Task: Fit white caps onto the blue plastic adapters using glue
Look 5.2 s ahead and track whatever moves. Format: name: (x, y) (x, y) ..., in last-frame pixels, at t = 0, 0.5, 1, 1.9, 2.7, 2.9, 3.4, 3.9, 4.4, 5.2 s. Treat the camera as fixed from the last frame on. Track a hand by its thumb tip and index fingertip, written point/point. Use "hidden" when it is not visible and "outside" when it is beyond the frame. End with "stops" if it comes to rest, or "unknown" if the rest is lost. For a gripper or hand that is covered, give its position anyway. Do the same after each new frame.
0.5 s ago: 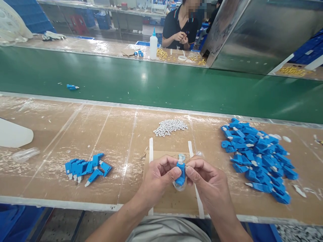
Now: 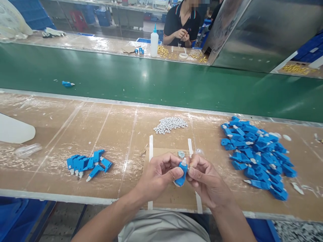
blue plastic adapter: (181, 173) (189, 157) (166, 87) (75, 83) stops
blue plastic adapter: hidden hidden hidden (230, 125) (201, 170) (173, 158) (162, 160) (169, 170) (180, 179) (178, 180)
thin wooden glue stick: hidden (179, 176) (179, 176) (179, 176) (179, 176) (179, 176) (178, 178) (191, 177) (190, 173) (187, 175)
left hand: (187, 170)/(186, 171) (191, 145)/(187, 146) (183, 95)/(181, 93) (230, 130)/(228, 128) (201, 170)/(204, 165) (173, 157)/(175, 154) (163, 157)/(165, 152) (167, 162)/(174, 167) (178, 170)/(185, 180) (177, 171)/(182, 181)
right hand: (189, 169)/(194, 173) (204, 160)/(201, 161) (245, 182)/(234, 187) (244, 175)/(232, 180) (202, 181)/(218, 174) (196, 179)/(196, 169) (182, 175)/(180, 177) (199, 172)/(196, 173) (202, 173)/(201, 173) (195, 180)/(192, 179)

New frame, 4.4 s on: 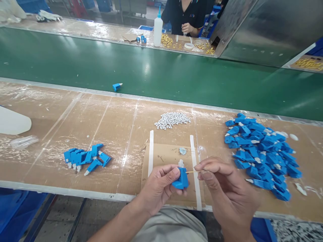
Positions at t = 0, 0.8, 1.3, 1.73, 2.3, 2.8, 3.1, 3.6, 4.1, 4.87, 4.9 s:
blue plastic adapter: (181, 177) (180, 178) (161, 168) (159, 167) (159, 167) (160, 165) (162, 166) (172, 174) (175, 175) (177, 176) (178, 176)
thin wooden glue stick: (192, 172) (188, 173) (177, 175) stops
small white cap: hidden hidden hidden hidden hidden (193, 152) (198, 154) (188, 170) hidden hidden hidden
left hand: (179, 168)/(187, 178) (178, 169)/(183, 179) (156, 160)/(162, 161) (154, 158)/(158, 162) (153, 158)/(156, 161) (160, 160)/(163, 162) (162, 162)/(166, 164) (173, 170)/(176, 170) (173, 172)/(176, 172) (181, 174)/(182, 176) (183, 174)/(183, 177)
right hand: (205, 172)/(204, 173) (197, 179)/(194, 179) (190, 160)/(188, 158) (182, 122)/(180, 125) (180, 126)/(180, 130) (193, 154)/(190, 150) (200, 156)/(195, 154) (188, 172)/(186, 176) (182, 169)/(180, 175) (187, 173)/(191, 176) (188, 174)/(192, 175)

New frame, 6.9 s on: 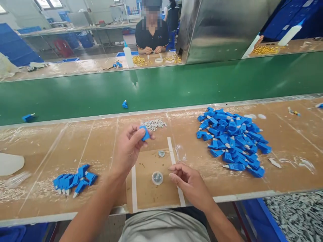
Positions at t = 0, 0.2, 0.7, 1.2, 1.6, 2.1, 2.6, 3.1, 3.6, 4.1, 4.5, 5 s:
blue plastic adapter: (144, 132) (134, 157) (140, 168) (141, 171) (146, 179) (147, 182) (144, 179) (142, 178) (142, 178) (140, 177) (139, 176) (137, 174)
thin wooden glue stick: (157, 178) (157, 178) (160, 175) (164, 172) (154, 169) (154, 172) (159, 170) (168, 169) (165, 177) (163, 178) (162, 179) (159, 179)
left hand: (146, 130)/(145, 132) (135, 155)/(132, 158) (138, 167)/(139, 166) (141, 171)/(147, 165) (145, 172)/(155, 175) (146, 174)/(155, 179) (142, 172)/(152, 175) (140, 173)/(149, 174) (139, 172)/(148, 173) (138, 170)/(147, 173) (137, 170)/(145, 174) (134, 169)/(142, 170)
right hand: (170, 173)/(169, 171) (160, 174)/(160, 172) (157, 178)/(153, 180) (165, 165)/(165, 167) (157, 166)/(155, 166) (157, 169)/(153, 172) (162, 167)/(160, 168) (168, 165)/(167, 165) (165, 176)/(163, 174) (161, 177)/(160, 179) (160, 178)/(159, 180) (168, 166)/(168, 167)

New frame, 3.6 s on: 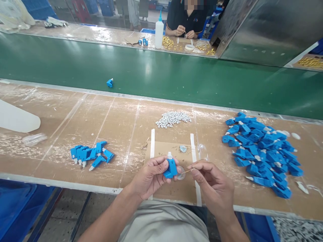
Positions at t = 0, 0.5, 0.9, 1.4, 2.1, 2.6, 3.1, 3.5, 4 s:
blue plastic adapter: (171, 167) (168, 165) (167, 164) (162, 162) (153, 160) (153, 159) (180, 163) (187, 166) (184, 166)
thin wooden glue stick: (187, 171) (183, 172) (182, 173) (176, 169) stops
small white cap: hidden hidden hidden hidden hidden hidden (205, 146) (206, 156) (200, 162)
left hand: (169, 161)/(177, 164) (168, 159)/(175, 164) (166, 158)/(174, 164) (160, 156)/(168, 160) (153, 153)/(158, 155) (152, 152)/(159, 154) (180, 154)/(187, 158) (186, 157)/(194, 161) (183, 158)/(191, 161)
right hand: (194, 171)/(192, 169) (190, 171)/(188, 172) (189, 172)/(187, 174) (199, 162)/(198, 163) (184, 119)/(184, 122) (186, 124)/(188, 127) (205, 148)/(201, 147) (209, 158)/(203, 155) (206, 161)/(200, 159)

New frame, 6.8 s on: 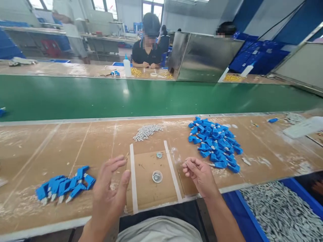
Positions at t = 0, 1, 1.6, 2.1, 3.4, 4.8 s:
blue plastic adapter: hidden hidden (165, 138) (141, 174) (160, 184) (142, 178)
thin wooden glue stick: (157, 177) (157, 177) (157, 177) (158, 178) (160, 164) (156, 175)
left hand: (129, 175)/(127, 165) (192, 136)/(192, 135) (177, 132)/(175, 134) (141, 166)/(144, 167) (153, 168)/(156, 176) (136, 166)/(141, 165)
right hand: (186, 161)/(185, 163) (192, 155)/(188, 159) (184, 162)/(180, 164) (162, 175)/(161, 174) (169, 162)/(167, 163) (183, 162)/(183, 163)

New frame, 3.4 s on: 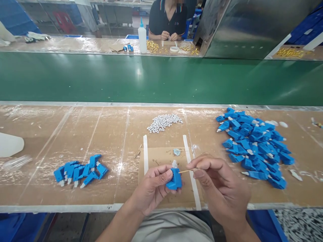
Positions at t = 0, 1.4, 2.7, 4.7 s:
blue plastic adapter: (174, 178) (154, 168) (184, 175) (135, 95)
thin wooden glue stick: (186, 171) (174, 176) stops
small white cap: hidden (201, 163) (203, 170) hidden
left hand: (173, 171)/(176, 180) (151, 162)/(157, 161) (186, 172)/(192, 177) (224, 124)/(215, 119)
right hand: (198, 170)/(196, 172) (209, 165)/(208, 165) (204, 167)/(200, 172) (243, 175)/(229, 180)

